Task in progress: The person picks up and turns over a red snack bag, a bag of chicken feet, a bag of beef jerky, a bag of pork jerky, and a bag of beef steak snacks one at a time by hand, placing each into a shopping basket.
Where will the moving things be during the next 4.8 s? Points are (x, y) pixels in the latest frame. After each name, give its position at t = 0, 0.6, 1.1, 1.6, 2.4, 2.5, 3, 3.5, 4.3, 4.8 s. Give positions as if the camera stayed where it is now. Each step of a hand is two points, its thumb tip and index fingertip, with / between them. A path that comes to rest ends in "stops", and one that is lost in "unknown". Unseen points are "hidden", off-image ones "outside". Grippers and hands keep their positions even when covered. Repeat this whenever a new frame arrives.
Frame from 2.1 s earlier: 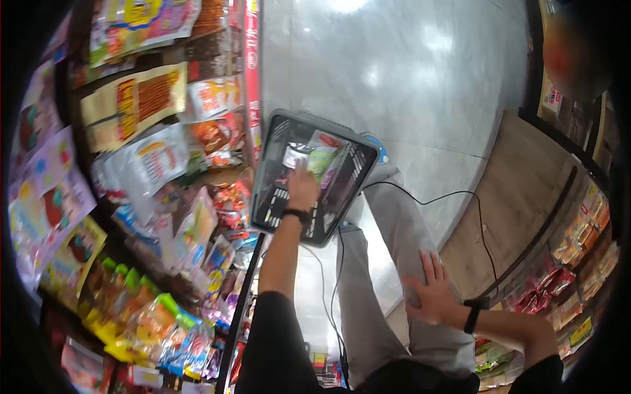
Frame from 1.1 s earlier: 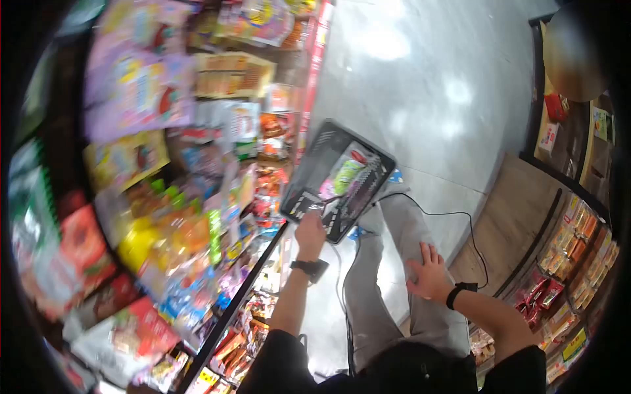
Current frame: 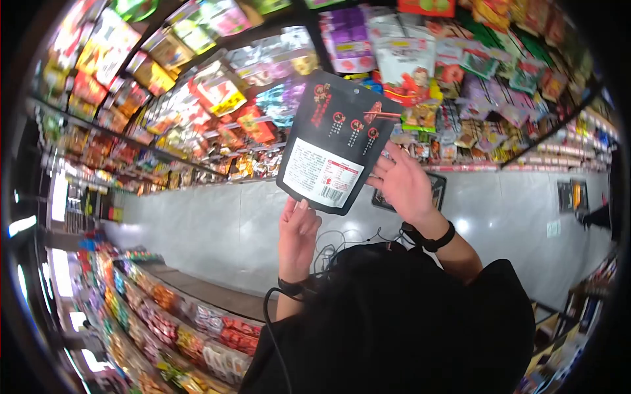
black snack pouch with red print: (337, 141) (190, 210) (164, 200) (133, 183) (127, 151) (129, 141) (130, 112) (135, 102) stops
left hand: (304, 203)/(302, 191) (197, 268)/(192, 256) (169, 241)/(166, 233) (131, 212)/(121, 209) (128, 168)/(130, 161) (132, 158)/(135, 152) (134, 128)/(137, 120) (139, 120)/(139, 112) (132, 120)/(133, 112) (130, 121)/(132, 113)
right hand: (406, 149)/(372, 136) (194, 201)/(191, 198) (165, 185)/(163, 186) (135, 167)/(133, 169) (122, 156)/(118, 144) (121, 148)/(117, 137) (118, 118)/(113, 109) (116, 112)/(113, 104) stops

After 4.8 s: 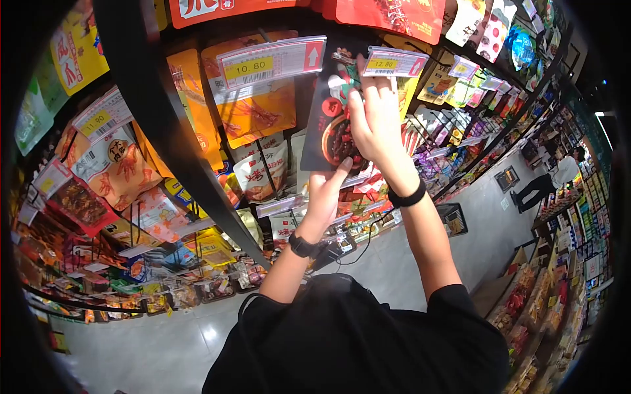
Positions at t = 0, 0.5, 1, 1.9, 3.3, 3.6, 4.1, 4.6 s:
black snack pouch with red print: (335, 114) (328, 97) (342, 96) stops
tan beef steak snack pouch: hidden hidden hidden (505, 217) hidden (475, 207) (501, 196) (514, 203)
left hand: (347, 160)/(338, 139) (367, 196)/(379, 183) (438, 275)/(434, 272) (392, 281)/(386, 282) (475, 259)/(472, 261) (471, 274)/(466, 276) (456, 268)/(455, 268) (506, 220)/(501, 217)
right hand: (351, 95)/(365, 62) (327, 83)/(337, 49) (449, 246)/(450, 235) (482, 281)/(477, 285) (462, 223)/(461, 225) (465, 222)/(464, 222) (495, 205)/(492, 205) (514, 182)/(508, 185)

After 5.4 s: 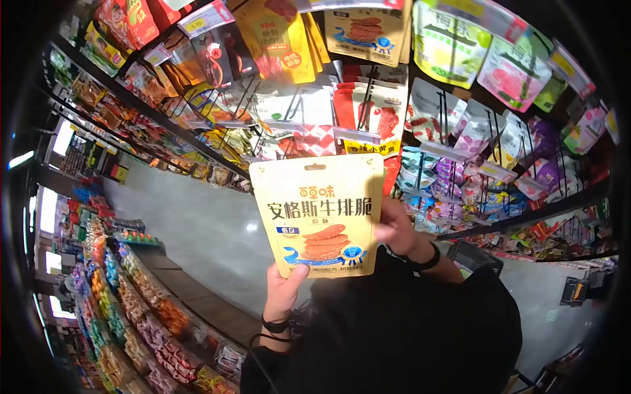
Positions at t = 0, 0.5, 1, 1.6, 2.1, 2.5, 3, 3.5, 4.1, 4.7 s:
tan beef steak snack pouch: (319, 216) (320, 130) (355, 80) (367, 65) (373, 51) (374, 39) (381, 44) (362, 41) (369, 24) (369, 24)
left hand: (301, 266)/(304, 252) (296, 175)/(304, 171) (310, 106)/(315, 90) (316, 100)/(326, 94) (326, 90)/(337, 90) (326, 84)/(341, 82) (334, 91)/(345, 93) (320, 93)/(326, 66) (296, 271)/(323, 268) (369, 372)/(370, 371)
right hand: (367, 229)/(345, 209) (359, 147)/(378, 112) (315, 89)/(329, 37) (323, 76)/(347, 35) (321, 49)/(340, 6) (322, 36)/outside (336, 36)/(352, 5) (339, 33)/(340, 12) (371, 225)/(388, 219) (369, 364)/(383, 355)

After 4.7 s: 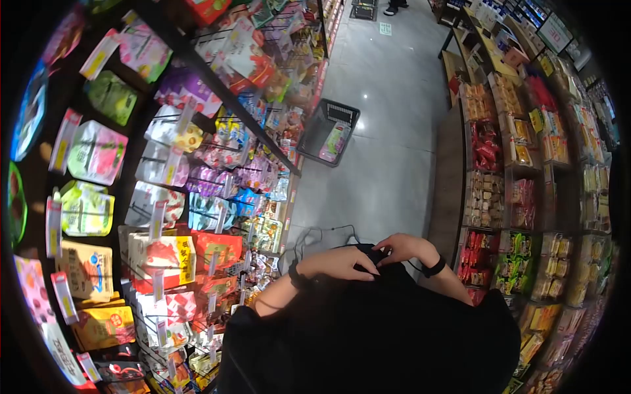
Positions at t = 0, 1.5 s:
left hand: (370, 280)/(375, 275) (338, 136)/(334, 135)
right hand: (381, 266)/(375, 248) (378, 141)/(378, 142)

